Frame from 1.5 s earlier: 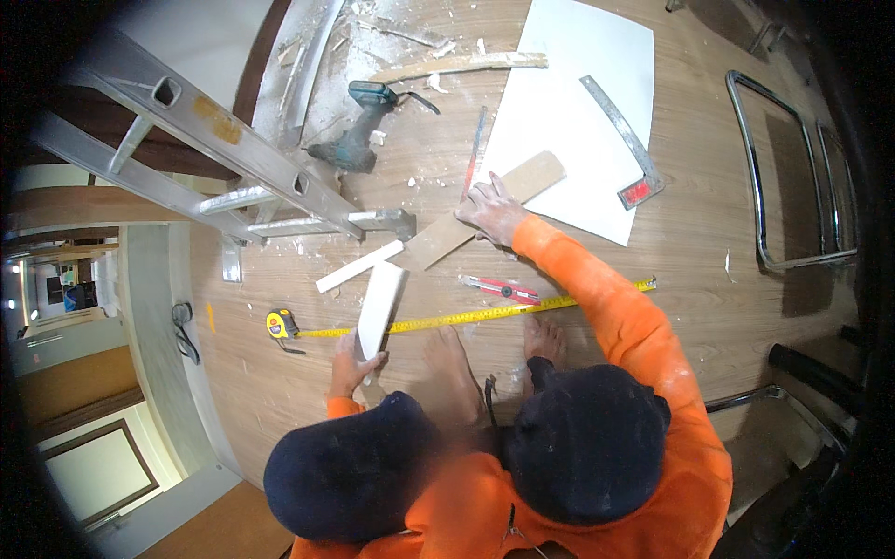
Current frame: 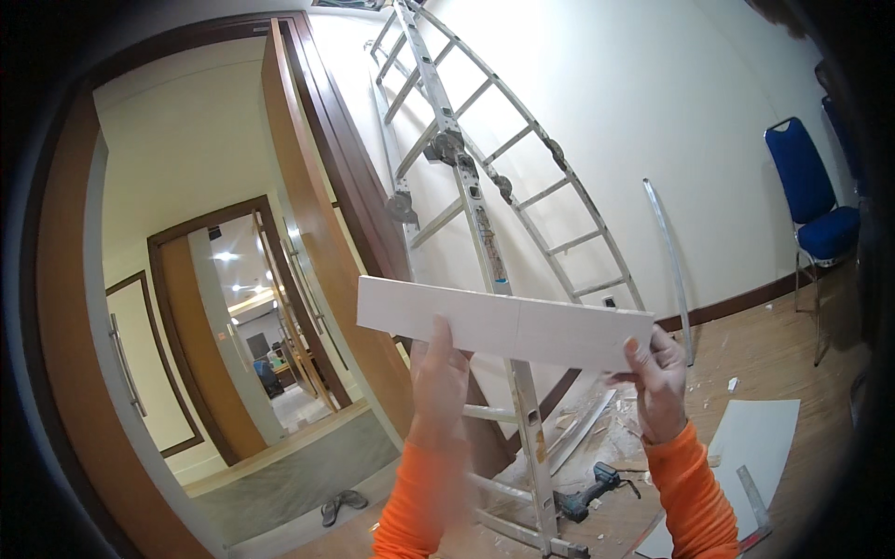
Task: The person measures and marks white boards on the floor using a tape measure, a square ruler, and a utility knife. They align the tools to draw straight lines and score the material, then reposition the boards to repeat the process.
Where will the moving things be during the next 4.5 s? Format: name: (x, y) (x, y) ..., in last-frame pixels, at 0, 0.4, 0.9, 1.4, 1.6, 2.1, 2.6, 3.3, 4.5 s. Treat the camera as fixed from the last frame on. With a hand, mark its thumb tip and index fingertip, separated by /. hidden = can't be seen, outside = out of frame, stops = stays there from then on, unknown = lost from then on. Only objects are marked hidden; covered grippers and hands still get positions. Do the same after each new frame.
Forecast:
long white board strip: (506, 326) (489, 257) (569, 502) outside outside outside outside outside outside
left hand: (430, 317)/(448, 303) (428, 302)/(449, 284) (532, 504)/(549, 503) outside outside outside outside outside outside
right hand: (631, 336)/(619, 332) (627, 180)/(618, 187) (645, 487)/(661, 441) outside outside outside outside outside outside

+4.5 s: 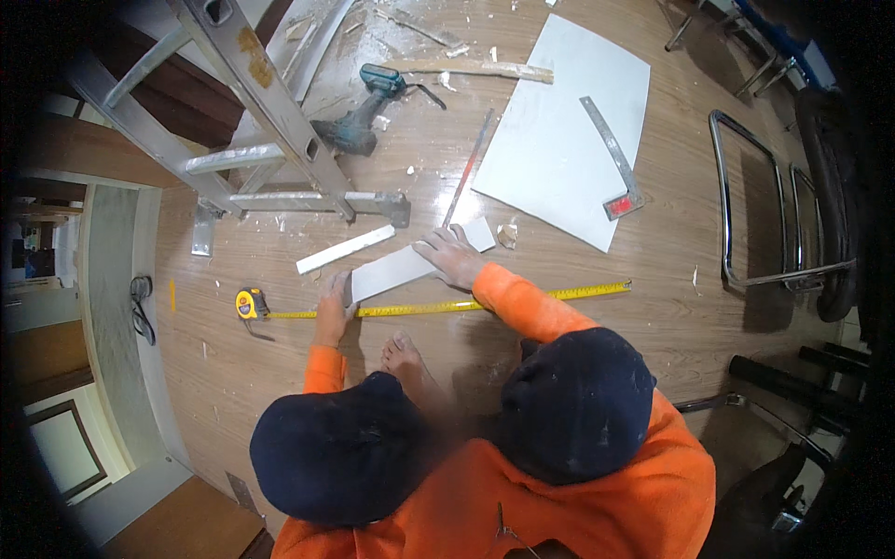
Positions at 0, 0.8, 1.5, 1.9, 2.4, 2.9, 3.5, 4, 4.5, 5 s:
long white board strip: (413, 263) (404, 267) (420, 250) (510, 220) (630, 192) (562, 210) (550, 210) (546, 206) (541, 213) (544, 213)
left hand: (353, 306)/(345, 273) (350, 313)/(342, 279) (358, 304)/(329, 268) (386, 299)/(379, 265) (383, 292)/(384, 266) (356, 301)/(359, 278) (410, 240)/(417, 225) (468, 175)/(456, 163) (467, 180)/(457, 173) (477, 188)/(468, 174)
right hand: (431, 276)/(413, 247) (426, 277)/(405, 250) (439, 264)/(426, 231) (538, 242)/(538, 207) (628, 230)/(652, 215) (571, 234)/(585, 205) (557, 231)/(586, 205) (589, 241)/(613, 235) (594, 247)/(607, 242) (593, 249)/(615, 238)

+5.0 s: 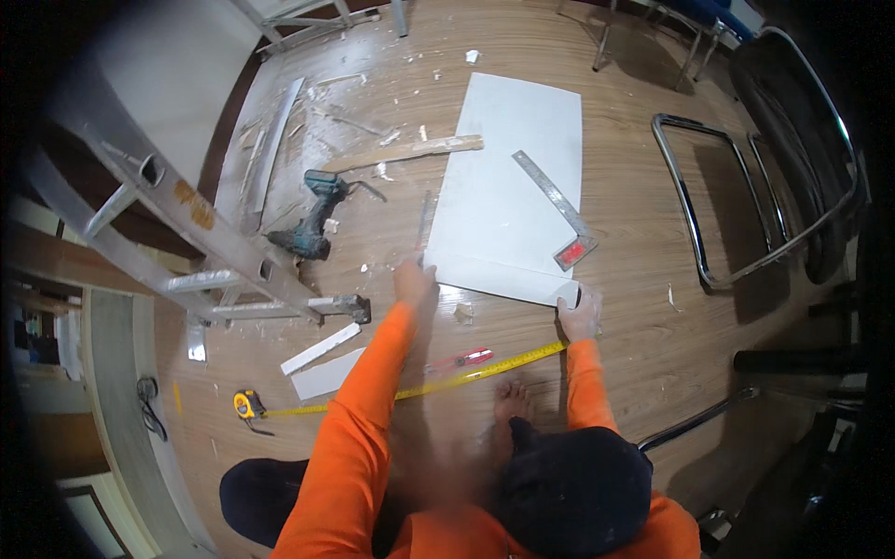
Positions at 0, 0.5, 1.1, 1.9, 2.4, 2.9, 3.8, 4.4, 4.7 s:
long white board strip: (501, 279) (502, 270) (613, 239) stops
metal square ruler with red label: (561, 204) (561, 204) (561, 204) (554, 192) (541, 201) (547, 213) (531, 258) (584, 239) (587, 248)
large white board: (510, 182) (510, 182) (510, 182) (510, 182) (510, 182) (505, 185) (488, 229) stops
left hand: (434, 268)/(424, 256) (416, 262)/(411, 253) (487, 337)/(492, 320) (468, 290)/(448, 276) (444, 273)/(446, 277) (419, 255)/(405, 246) (405, 361)/(406, 342) (368, 418)/(370, 406) (345, 414)/(347, 401)
right hand: (560, 300)/(581, 283) (525, 298)/(542, 260) (604, 266)/(632, 263) (557, 241)/(583, 220) (559, 232)/(577, 214) (553, 247)/(563, 232) (542, 300)/(554, 282) (587, 274)/(599, 261) (600, 303)/(613, 297)

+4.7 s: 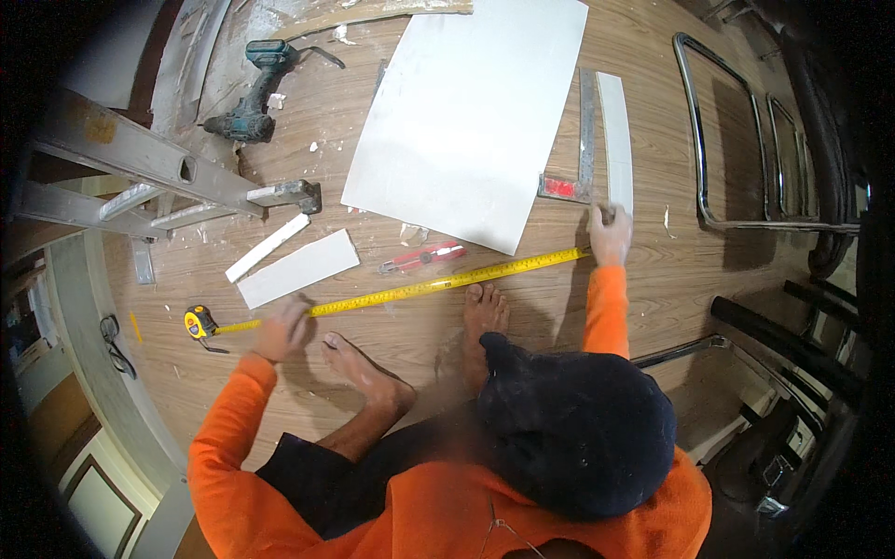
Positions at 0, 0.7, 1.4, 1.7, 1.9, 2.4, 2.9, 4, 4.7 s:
yellow tape measure: (199, 323) (227, 344) (364, 355) (605, 333) (630, 348) (598, 355) (526, 236) (497, 235) (501, 234)
left hand: (300, 319)/(301, 304) (224, 364)/(218, 330) (349, 367)/(350, 335) (544, 330)/(545, 294) (586, 340)/(573, 311) (577, 352)/(563, 334) (450, 209)/(465, 192) (471, 233)/(479, 217) (473, 233)/(481, 216)
right hand: (590, 208)/(605, 204) (601, 228)/(600, 223) (763, 173)/(754, 144) unknown

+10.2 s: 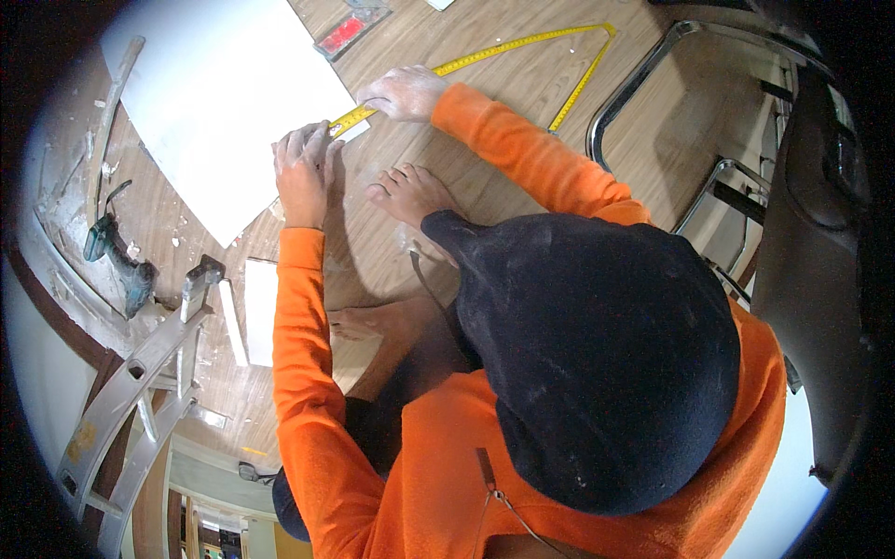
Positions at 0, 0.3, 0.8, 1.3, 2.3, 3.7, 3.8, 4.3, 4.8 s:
yellow tape measure: (351, 119) (350, 120) (353, 120) (352, 120) (251, 91) (285, 181) (284, 174) (199, 314) (208, 300)
left hand: (333, 141)/(327, 122) (330, 142)/(326, 123) (333, 142)/(330, 125) (333, 142)/(328, 128) (293, 93)/(302, 72) (247, 202)/(253, 187) (241, 192)/(253, 170) unknown
right hand: (368, 106)/(361, 100) (367, 107)/(361, 101) (370, 104)/(364, 100) (368, 106)/(366, 100) (274, 76)/(262, 73) (301, 162)/(300, 162) (307, 153)/(301, 152) (283, 264)/(260, 246) (281, 297)/(285, 280)

